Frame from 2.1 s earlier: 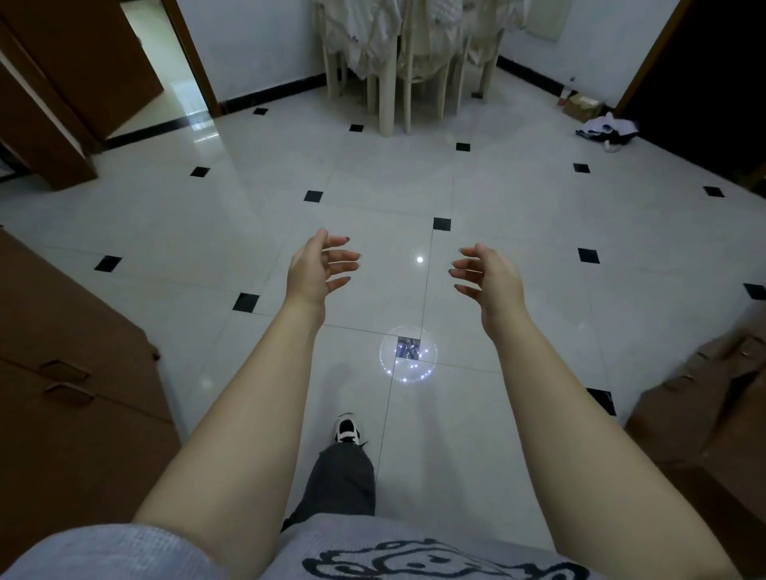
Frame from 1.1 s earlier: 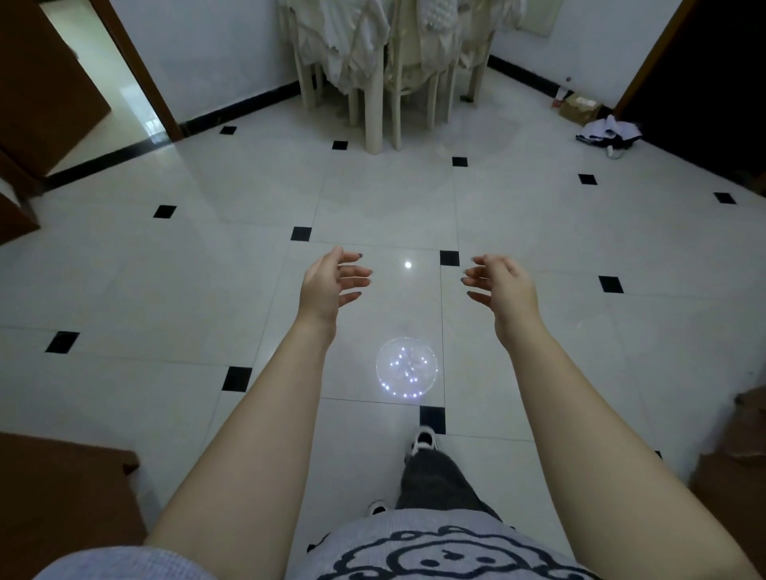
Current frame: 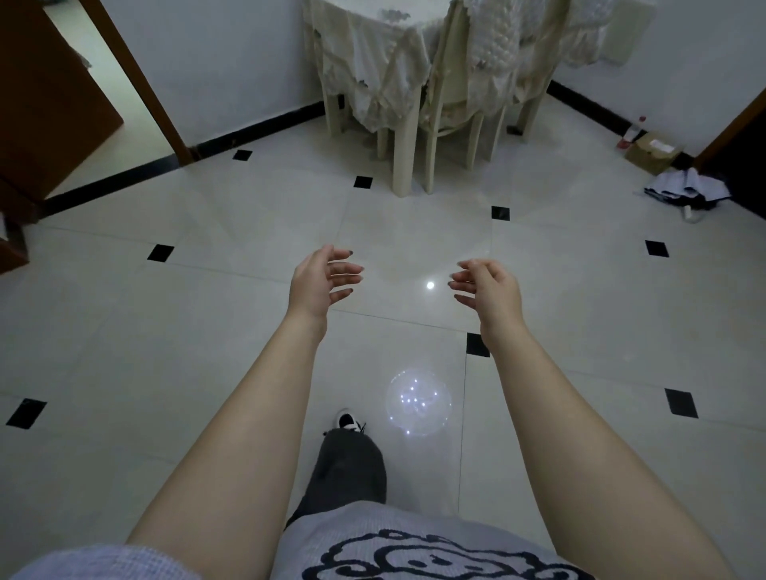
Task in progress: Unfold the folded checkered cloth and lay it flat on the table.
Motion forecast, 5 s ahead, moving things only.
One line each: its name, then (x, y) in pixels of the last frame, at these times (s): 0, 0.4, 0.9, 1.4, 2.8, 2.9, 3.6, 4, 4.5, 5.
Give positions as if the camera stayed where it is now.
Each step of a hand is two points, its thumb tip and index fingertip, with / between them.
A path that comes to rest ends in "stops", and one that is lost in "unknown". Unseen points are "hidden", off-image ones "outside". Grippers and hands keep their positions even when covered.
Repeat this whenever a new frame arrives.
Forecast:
left hand: (330, 249)/(352, 256) (282, 154)/(301, 163) (271, 99)/(288, 107) (277, 31)/(291, 41) outside outside outside outside outside outside
right hand: (470, 268)/(460, 267) (400, 169)/(393, 170) (371, 108)/(365, 110) (362, 39)/(357, 41) outside outside outside outside outside outside

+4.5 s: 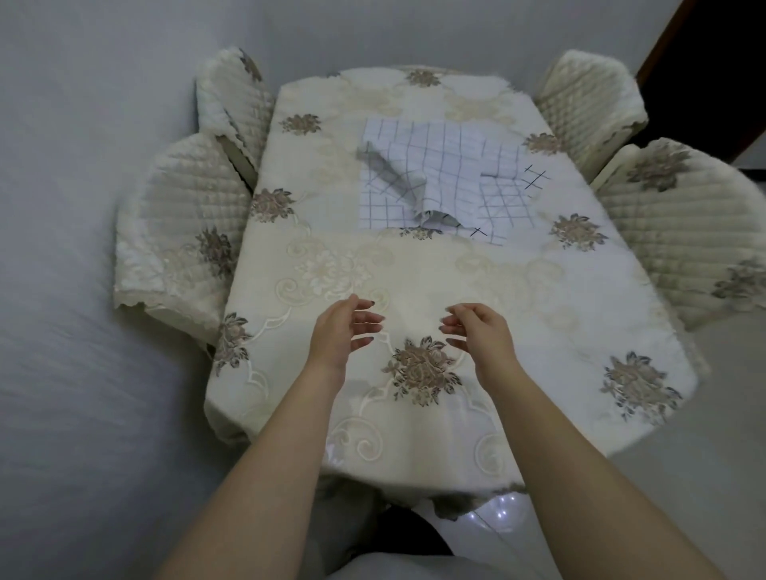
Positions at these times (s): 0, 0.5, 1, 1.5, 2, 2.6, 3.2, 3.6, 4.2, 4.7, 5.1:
white checkered cloth: (429, 171) (429, 171) (429, 171) (425, 164) (425, 161) (422, 153) (424, 156) (419, 170) (417, 207) (414, 226) (421, 230)
left hand: (356, 298)/(374, 307) (372, 237)/(389, 247) (401, 221)/(395, 201) (427, 207)/(426, 185) (423, 203)/(426, 189) (434, 195)/(440, 183) (412, 179)/(423, 177) (370, 200)/(381, 195) (328, 246)/(342, 236) (318, 239)/(335, 223) (314, 215)/(317, 213)
right hand: (457, 311)/(446, 311) (451, 256)/(441, 259) (438, 232)/(442, 223) (436, 207)/(447, 198) (435, 203)/(443, 195) (442, 193)/(436, 200) (457, 193)/(454, 189) (480, 204)/(473, 200) (507, 254)/(503, 254) (531, 235)/(533, 230) (542, 195)/(541, 193)

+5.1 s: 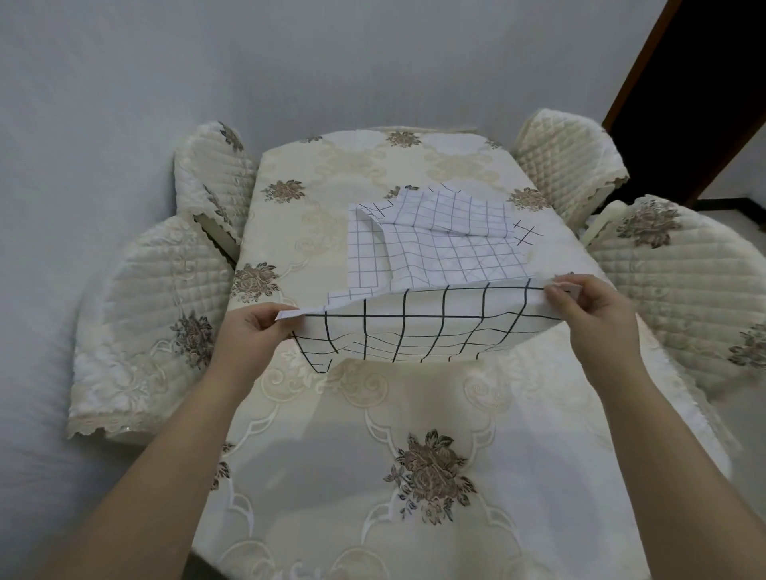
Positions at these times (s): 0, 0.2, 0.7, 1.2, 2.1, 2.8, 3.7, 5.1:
white checkered cloth: (419, 323) (411, 323) (404, 322) (400, 331) (397, 324) (396, 321) (403, 318) (381, 353)
left hand: (300, 318)/(303, 315) (301, 301)/(305, 309) (323, 288)/(321, 290) (328, 300)/(325, 301) (317, 353)/(313, 361) (328, 377)/(329, 380) (311, 360)/(313, 360) (352, 402)/(357, 404)
right hand: (548, 288)/(548, 286) (527, 279)/(530, 289) (491, 268)/(490, 276) (475, 287)/(473, 290) (490, 360)/(489, 363) (477, 382)/(475, 381) (504, 366)/(499, 367) (453, 426)/(460, 421)

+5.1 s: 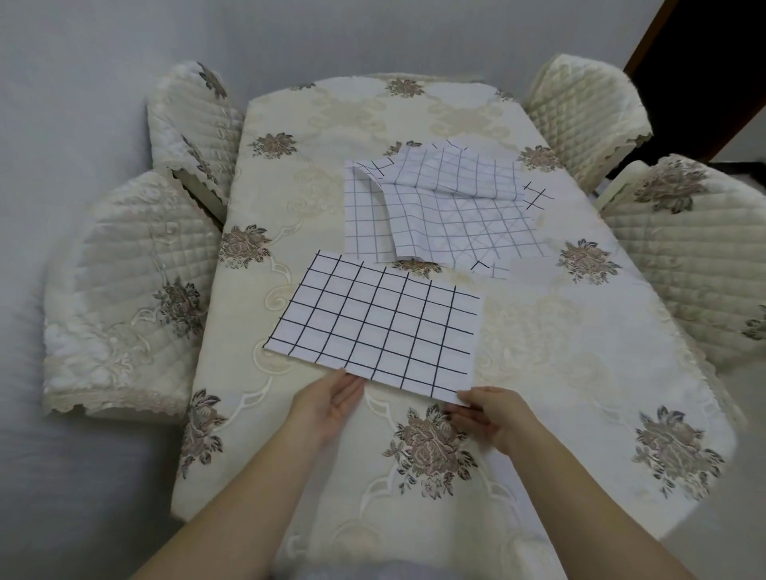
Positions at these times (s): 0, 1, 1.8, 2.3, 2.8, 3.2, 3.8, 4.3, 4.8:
white checkered cloth: (381, 325) (335, 344) (312, 298) (307, 293) (306, 296) (310, 290) (304, 297) stops
left hand: (350, 375)/(355, 378) (311, 408)/(316, 399) (257, 337)/(260, 336) (250, 334)/(251, 335) (229, 334)/(228, 332) (273, 343)/(266, 316) (277, 292)/(263, 268) (297, 247)/(296, 228) (278, 258)/(268, 231)
right hand: (455, 401)/(463, 396) (425, 356)/(421, 359) (369, 344)/(371, 344) (363, 334)/(367, 337) (373, 323)/(381, 334) (317, 345)/(318, 321) (312, 294)/(324, 263) (298, 249)/(301, 227) (328, 254)/(336, 223)

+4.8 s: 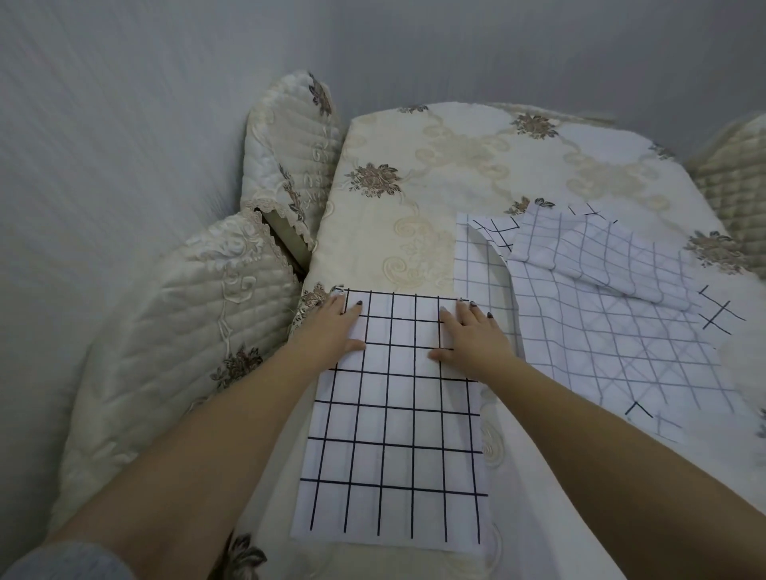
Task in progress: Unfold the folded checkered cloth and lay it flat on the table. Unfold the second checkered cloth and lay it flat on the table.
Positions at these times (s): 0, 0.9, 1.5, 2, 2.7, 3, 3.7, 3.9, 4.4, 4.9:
left hand: (365, 339)/(357, 298) (364, 458)/(352, 401) (345, 544)/(330, 471) (349, 538)/(331, 469) (550, 576)/(547, 562) outside outside outside outside outside
right hand: (429, 348)/(443, 303) (409, 458)/(416, 404) (418, 553)/(426, 482) (415, 549)/(428, 477) outside/(622, 571) outside outside outside outside outside

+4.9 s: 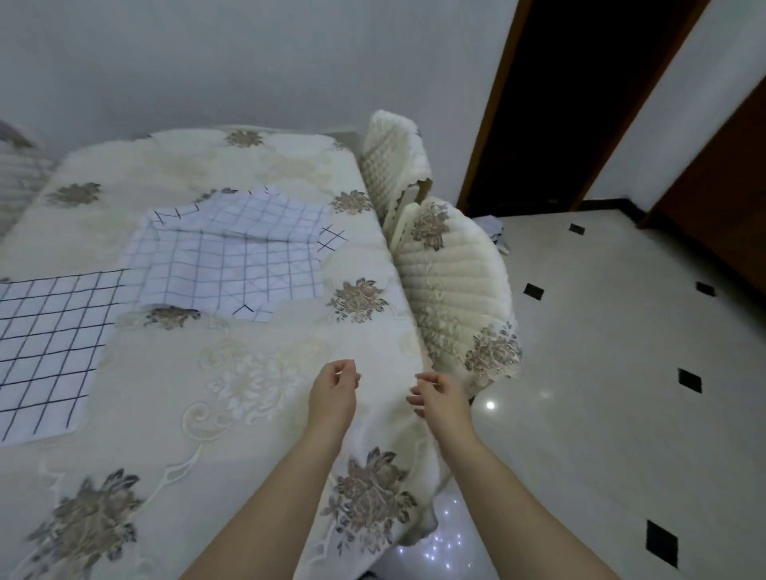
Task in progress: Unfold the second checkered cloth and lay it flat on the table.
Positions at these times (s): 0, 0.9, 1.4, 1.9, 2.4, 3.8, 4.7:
white checkered cloth: (239, 254) (239, 254) (250, 253) (251, 268) (257, 290) (272, 321) (292, 304)
left hand: (351, 361)/(355, 364) (296, 306)/(281, 300) (311, 302)/(298, 287) (317, 330)/(304, 310) (326, 375)/(309, 350) (330, 386)/(330, 391) (221, 395)/(223, 400)
right hand: (423, 382)/(415, 378) (323, 304)/(317, 292) (314, 302)/(305, 283) (321, 328)/(309, 307) (331, 371)/(317, 347) (341, 376)/(338, 381) (385, 298)/(384, 302)

